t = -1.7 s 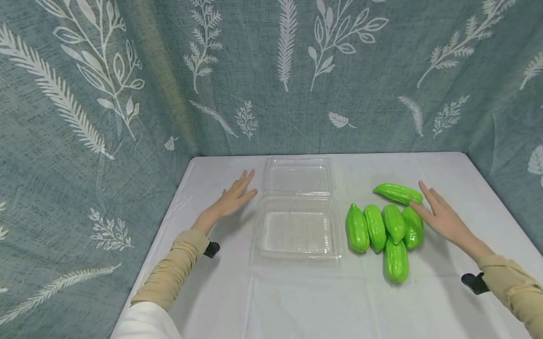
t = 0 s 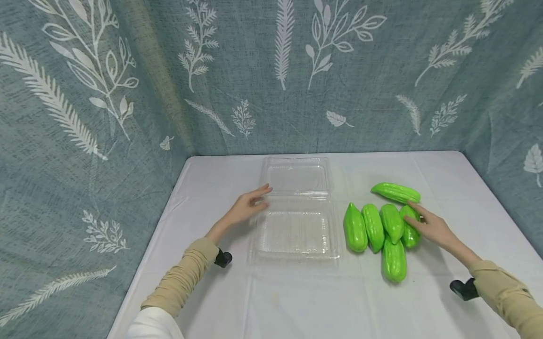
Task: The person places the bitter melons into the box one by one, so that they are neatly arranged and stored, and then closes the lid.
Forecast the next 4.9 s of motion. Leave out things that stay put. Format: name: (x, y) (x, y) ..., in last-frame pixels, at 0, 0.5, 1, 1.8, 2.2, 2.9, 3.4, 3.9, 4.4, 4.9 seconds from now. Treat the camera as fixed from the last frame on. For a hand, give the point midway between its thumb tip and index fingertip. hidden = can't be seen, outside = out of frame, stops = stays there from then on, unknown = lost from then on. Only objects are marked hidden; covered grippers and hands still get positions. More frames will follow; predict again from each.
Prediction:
green bitter melon: (410, 228) (410, 228) (410, 224) (416, 220) (418, 217) (413, 206) (406, 202) (396, 199) (380, 198) (366, 198)
right hand: (391, 207) (391, 206) (395, 205) (404, 201) (405, 198) (402, 189) (395, 185) (386, 182) (368, 180) (356, 181)

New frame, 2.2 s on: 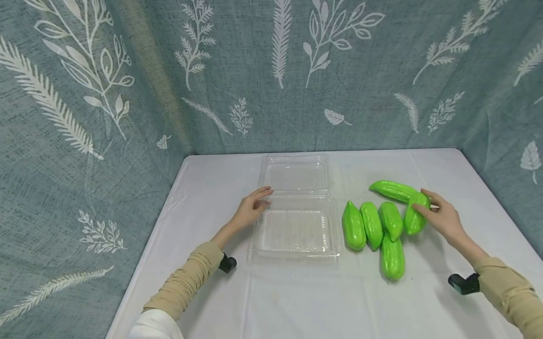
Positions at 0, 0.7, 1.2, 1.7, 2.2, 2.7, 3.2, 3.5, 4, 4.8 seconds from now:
green bitter melon: (416, 214) (411, 203) (404, 199) (394, 197) (379, 197) (365, 196) (351, 200) (344, 202) (331, 205) (314, 211)
right hand: (404, 195) (400, 186) (393, 183) (384, 180) (367, 179) (355, 179) (341, 183) (332, 185) (321, 188) (303, 195)

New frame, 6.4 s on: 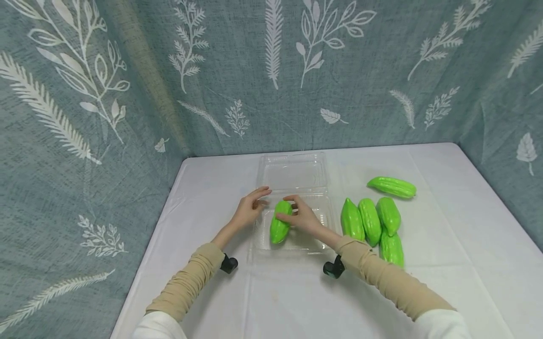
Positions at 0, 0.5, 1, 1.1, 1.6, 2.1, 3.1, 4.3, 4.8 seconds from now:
green bitter melon: (281, 222) (273, 224) (268, 225) stops
right hand: (270, 206) (261, 207) (258, 210) (258, 210) (258, 209) (262, 208) (272, 202) (299, 201) (313, 195)

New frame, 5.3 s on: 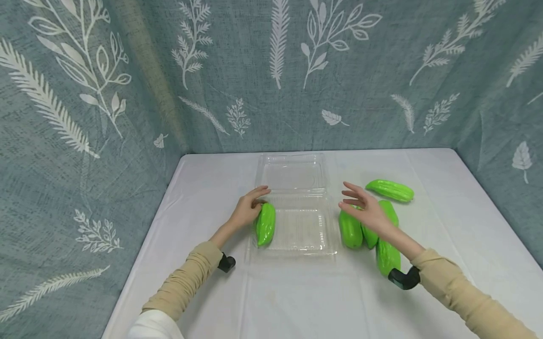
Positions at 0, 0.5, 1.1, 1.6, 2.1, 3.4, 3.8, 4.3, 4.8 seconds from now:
right hand: (329, 192) (341, 188) (356, 185) (368, 185) (377, 189) (373, 200) stops

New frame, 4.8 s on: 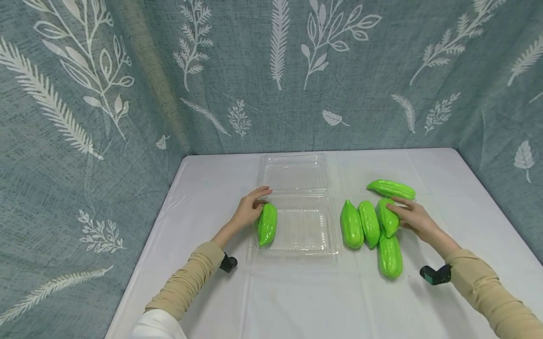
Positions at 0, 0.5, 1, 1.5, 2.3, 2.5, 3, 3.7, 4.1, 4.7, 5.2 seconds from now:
green bitter melon: (388, 218) (389, 217) (389, 210) (393, 197) (388, 193) (382, 195) (370, 197) (350, 201) (343, 201) (334, 203) (323, 209)
right hand: (375, 199) (376, 198) (378, 191) (383, 179) (379, 177) (374, 178) (362, 179) (340, 184) (333, 184) (323, 186) (312, 191)

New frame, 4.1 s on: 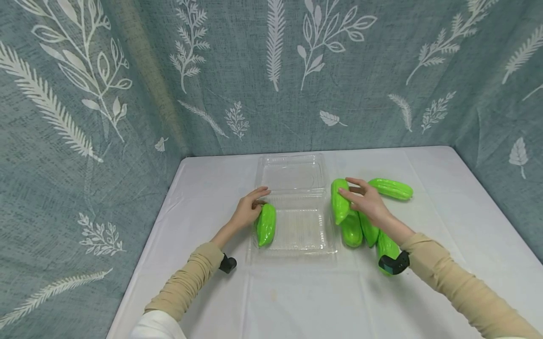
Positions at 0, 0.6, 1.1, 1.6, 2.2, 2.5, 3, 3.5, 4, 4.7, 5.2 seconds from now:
green bitter melon: (340, 201) (331, 203) (320, 209) (311, 214) (303, 220) (299, 222) (293, 223) (288, 224) (285, 225) stops
right hand: (330, 183) (320, 186) (309, 191) (300, 195) (292, 202) (287, 204) (281, 204) (276, 205) (273, 206) (271, 209) (270, 212)

